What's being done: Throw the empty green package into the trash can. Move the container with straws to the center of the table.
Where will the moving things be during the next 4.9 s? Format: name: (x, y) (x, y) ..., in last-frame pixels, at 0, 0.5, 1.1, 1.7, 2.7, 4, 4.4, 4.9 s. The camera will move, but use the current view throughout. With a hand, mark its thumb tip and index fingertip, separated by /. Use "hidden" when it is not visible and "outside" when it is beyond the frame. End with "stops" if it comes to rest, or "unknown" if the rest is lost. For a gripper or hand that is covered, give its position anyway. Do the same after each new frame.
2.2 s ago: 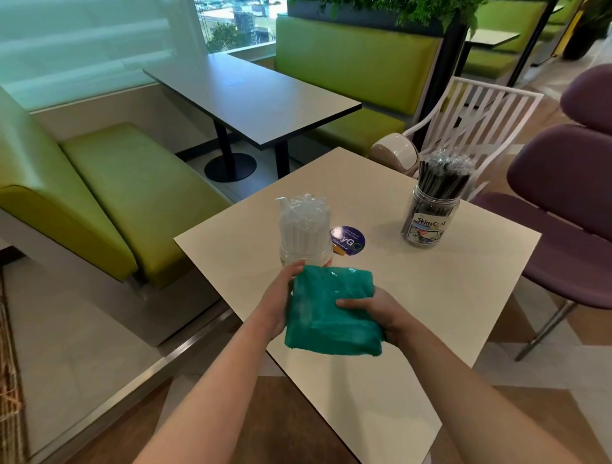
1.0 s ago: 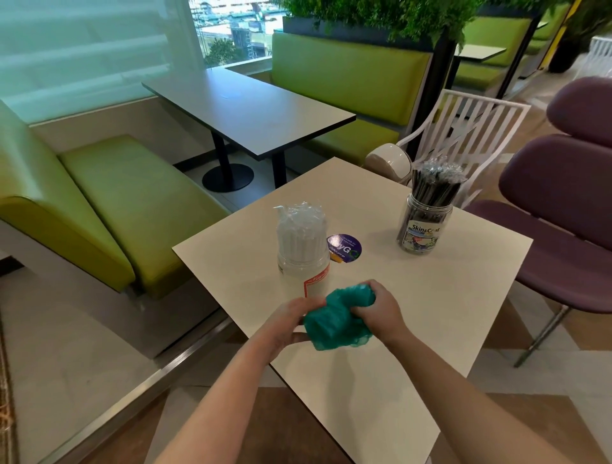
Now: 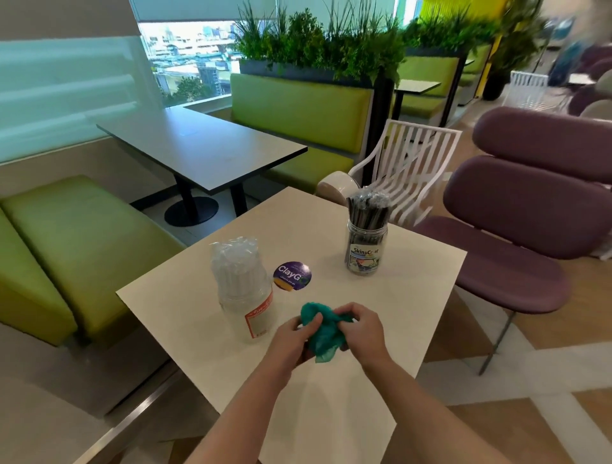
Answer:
green plastic package: (324, 331) (422, 310) (461, 261) (426, 217) (360, 187) hidden hidden hidden
left hand: (322, 315)/(321, 317) (413, 303)/(404, 302) (467, 257)/(447, 254) (418, 209)/(411, 209) (350, 190)/(337, 192) (394, 204)/(391, 207) (398, 230)/(393, 235) (393, 219)/(353, 226)
right hand: (341, 325)/(332, 315) (419, 332)/(425, 296) (466, 261)/(464, 260) (429, 216)/(422, 206) (366, 185)/(360, 183) (395, 203)/(394, 205) (400, 210)/(396, 216) (380, 209)/(368, 208)

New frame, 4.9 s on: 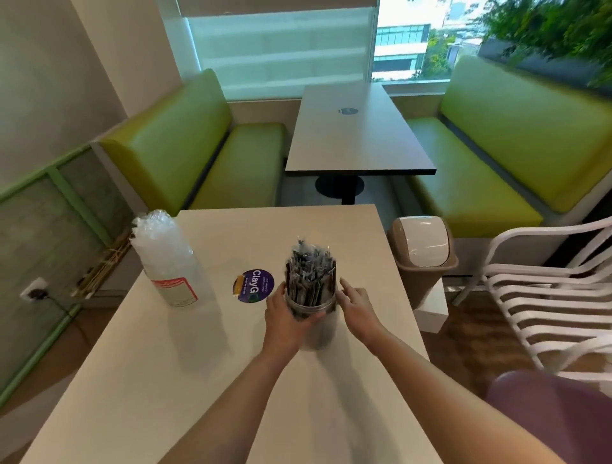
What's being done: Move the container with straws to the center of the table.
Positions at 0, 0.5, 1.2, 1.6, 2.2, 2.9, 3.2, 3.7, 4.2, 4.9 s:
jar of black straws: (311, 292) (311, 258) (307, 207) (310, 197) stops
jar of clear straws with red label: (166, 259) (166, 259) (166, 259) (166, 259) (166, 259) (166, 259) (166, 259) (177, 259) (184, 252) (215, 231)
left hand: (329, 312)/(287, 281) (328, 271)/(299, 247) (309, 209)/(296, 193) (312, 191)/(298, 185) (312, 191)/(298, 181) (266, 221)/(261, 217) (223, 248)/(224, 246) (174, 275)/(142, 268) (175, 262)/(150, 241) (202, 231)/(194, 210)
right hand: (338, 288)/(340, 278) (330, 256)/(330, 246) (315, 200)/(319, 198) (317, 189)/(322, 188) (324, 186)/(331, 186) (281, 226)/(285, 225) (243, 253)/(244, 253) (196, 250)/(195, 247) (186, 242)/(192, 237) (214, 221)/(222, 220)

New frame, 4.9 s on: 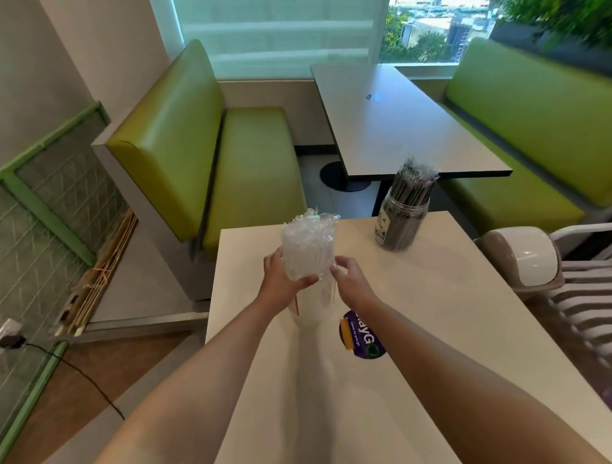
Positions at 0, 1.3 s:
jar of clear straws with red label: (309, 266) (331, 213)
left hand: (320, 277)/(291, 245) (342, 212)/(320, 193)
right hand: (334, 263)/(334, 257) (349, 204)/(353, 202)

